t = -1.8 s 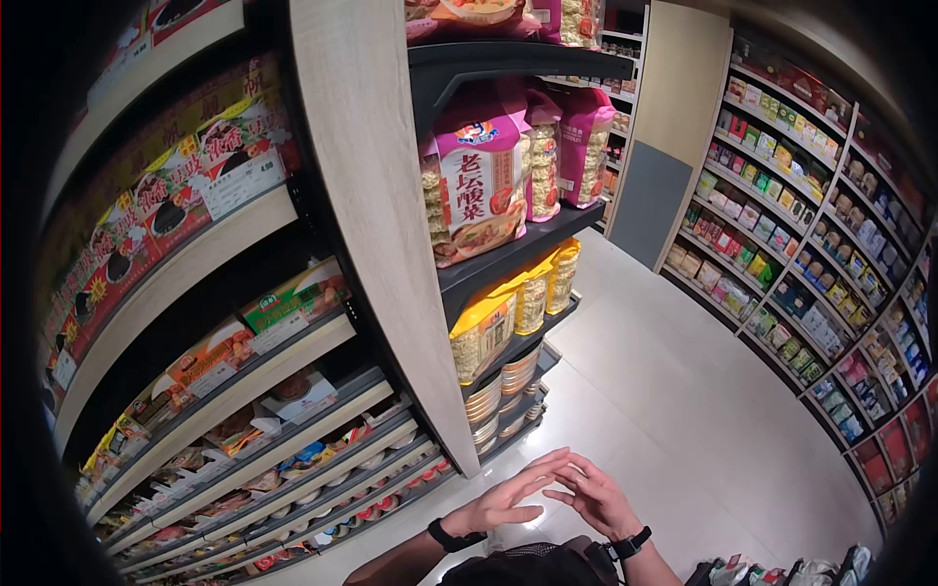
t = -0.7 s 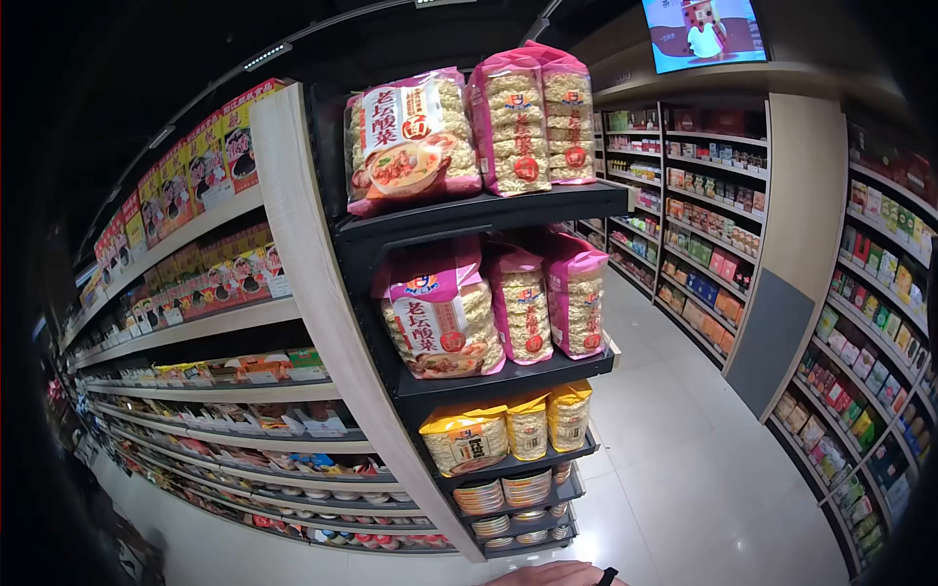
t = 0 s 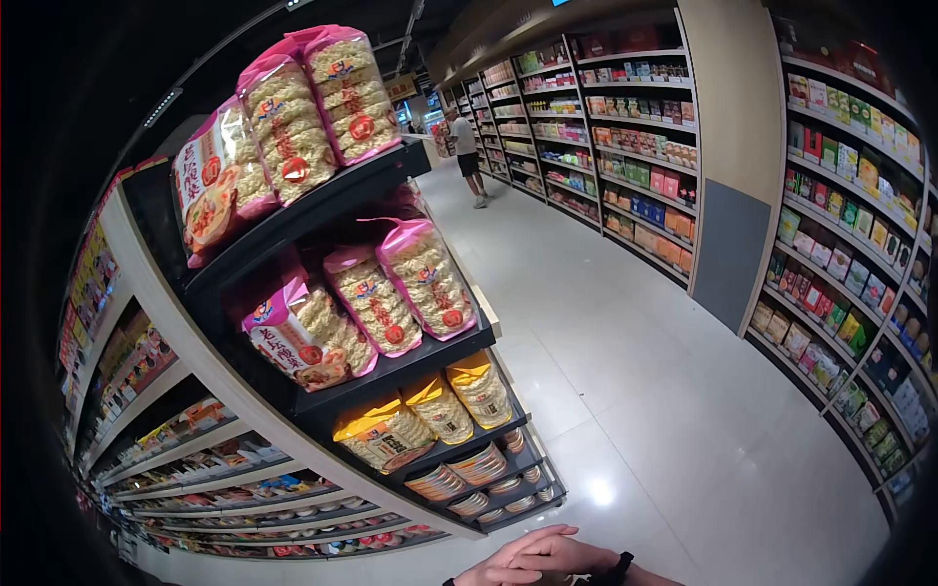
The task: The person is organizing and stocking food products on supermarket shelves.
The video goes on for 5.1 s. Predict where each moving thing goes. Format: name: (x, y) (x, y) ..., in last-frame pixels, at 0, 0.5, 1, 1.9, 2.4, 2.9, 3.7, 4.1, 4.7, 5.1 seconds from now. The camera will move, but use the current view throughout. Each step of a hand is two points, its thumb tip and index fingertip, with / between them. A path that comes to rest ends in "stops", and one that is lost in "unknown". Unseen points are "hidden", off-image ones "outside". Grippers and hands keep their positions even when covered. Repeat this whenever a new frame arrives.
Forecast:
left hand: (539, 575)/(569, 528) (649, 407)/(661, 413) (660, 336)/(669, 337) (662, 281)/(662, 287) (631, 251)/(628, 247) (575, 243)/(556, 250) (549, 224)/(532, 231) (540, 230)/(539, 233) (544, 218)/(536, 229) (544, 226)/(537, 232)
right hand: (516, 561)/(512, 574) (618, 432)/(614, 447) (643, 359)/(643, 363) (663, 305)/(671, 314) (618, 264)/(621, 275) (553, 247)/(572, 247) (538, 231)/(552, 228) (547, 239)/(559, 253) (539, 242)/(550, 249) (547, 241)/(556, 250)

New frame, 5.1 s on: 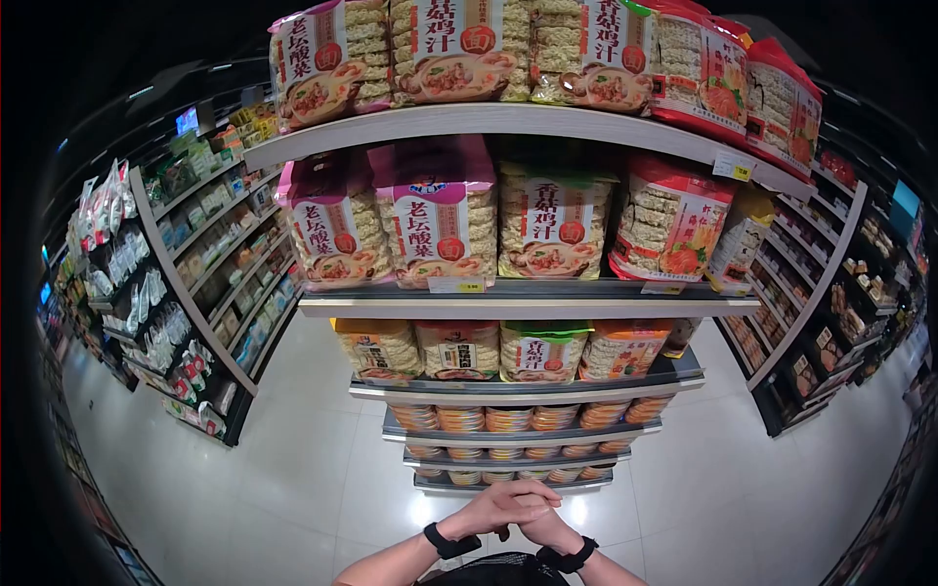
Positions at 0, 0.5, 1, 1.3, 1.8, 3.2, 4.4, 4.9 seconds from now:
left hand: (541, 511)/(554, 502) (492, 502)/(506, 462) (470, 527)/(490, 508) (459, 519)/(472, 482) (449, 523)/(459, 484) (509, 560)/(535, 505) (483, 506)/(513, 467) (510, 507)/(534, 464)
right hand: (502, 501)/(490, 515) (484, 501)/(465, 473) (509, 407)/(562, 328) (456, 443)/(498, 355) (416, 510)/(404, 445) (511, 583)/(533, 574) (459, 526)/(473, 535) (462, 540)/(469, 542)

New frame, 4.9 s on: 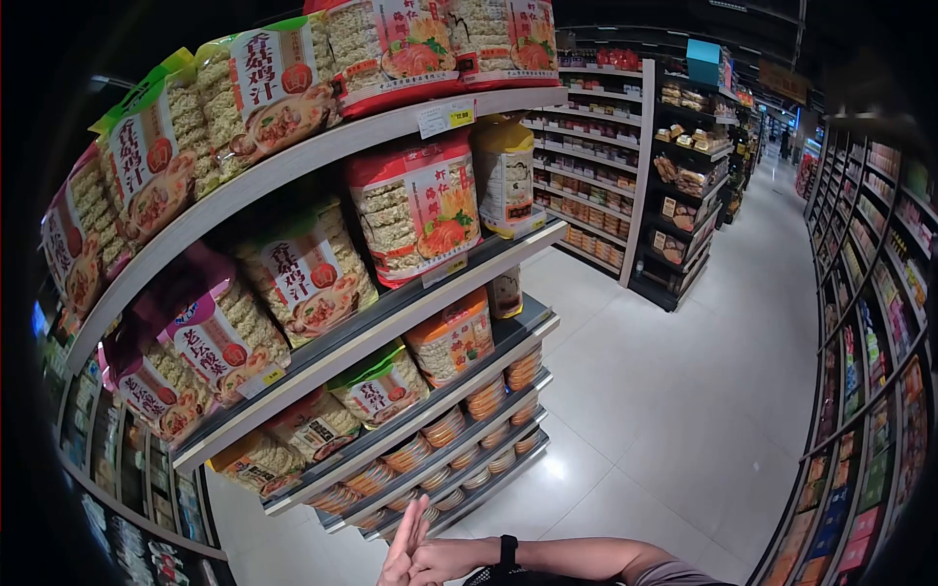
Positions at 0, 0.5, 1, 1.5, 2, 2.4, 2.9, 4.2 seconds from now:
left hand: (410, 556)/(416, 502) (376, 553)/(380, 495) (364, 557)/(375, 500) (373, 546)/(383, 502) (363, 548)/(382, 505) (372, 547)/(386, 502) (408, 555)/(414, 506) (444, 538)/(460, 499)
right hand: outside outside/(413, 577) outside/(421, 573) outside outside outside outside/(435, 566) (471, 583)/(484, 575)

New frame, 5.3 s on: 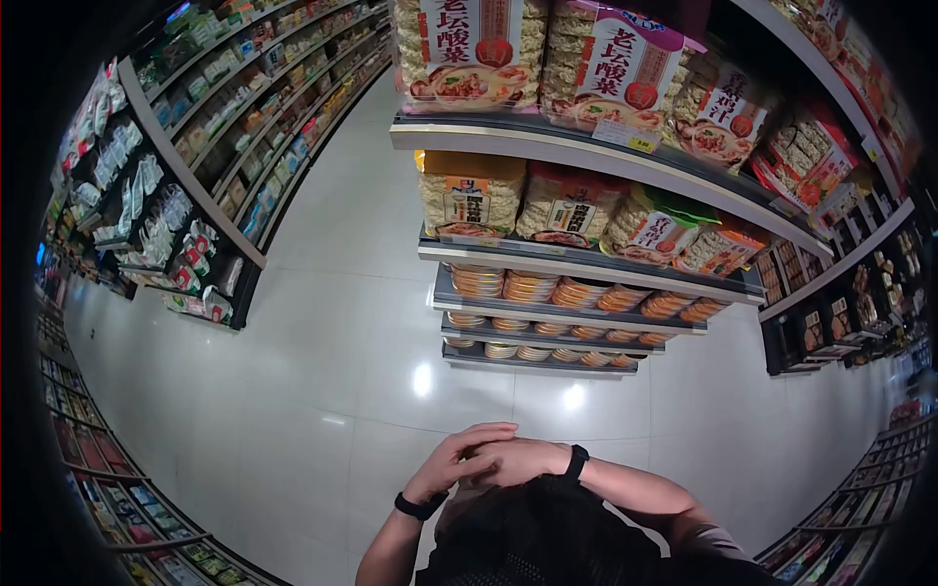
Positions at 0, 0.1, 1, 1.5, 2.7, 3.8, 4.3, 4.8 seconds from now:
left hand: (495, 461)/(511, 435) (472, 458)/(493, 434) (495, 481)/(507, 446) (574, 490)/(579, 466) (558, 509)/(572, 486) (584, 502)/(594, 476) (558, 511)/(568, 483) (419, 481)/(422, 455)
right hand: (475, 485)/(468, 477) (453, 489)/(447, 479) (479, 517)/(487, 503) (558, 524)/(561, 512) (541, 540)/(551, 528) (568, 533)/(581, 522) (552, 543)/(548, 527) (387, 509)/(408, 500)

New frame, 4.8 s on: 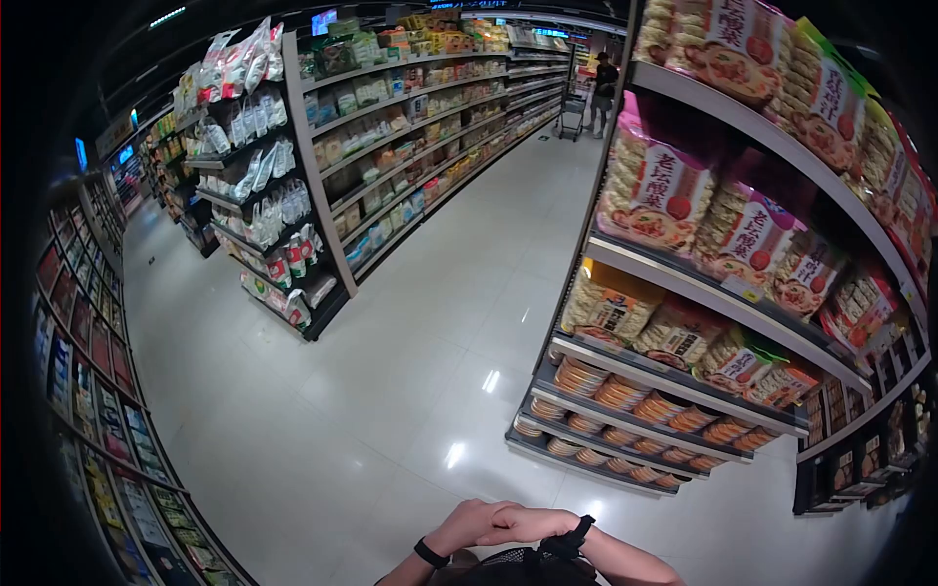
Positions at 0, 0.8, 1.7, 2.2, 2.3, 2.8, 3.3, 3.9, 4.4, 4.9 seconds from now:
left hand: (511, 529)/(520, 508) (410, 335)/(398, 346) (449, 195)/(446, 195) (487, 171)/(482, 173) (493, 165)/(490, 167) (517, 153)/(509, 153) (526, 147)/(521, 148) (547, 142)/(544, 143) (569, 140)/(567, 143) unknown
right hand: (482, 545)/(497, 543) (417, 354)/(418, 353) (483, 312)/(483, 320) (516, 259)/(515, 264) (525, 245)/(524, 250) (521, 238)/(519, 243) (511, 212)/(510, 217) (554, 200)/(552, 204) (547, 206)/(546, 209) unknown

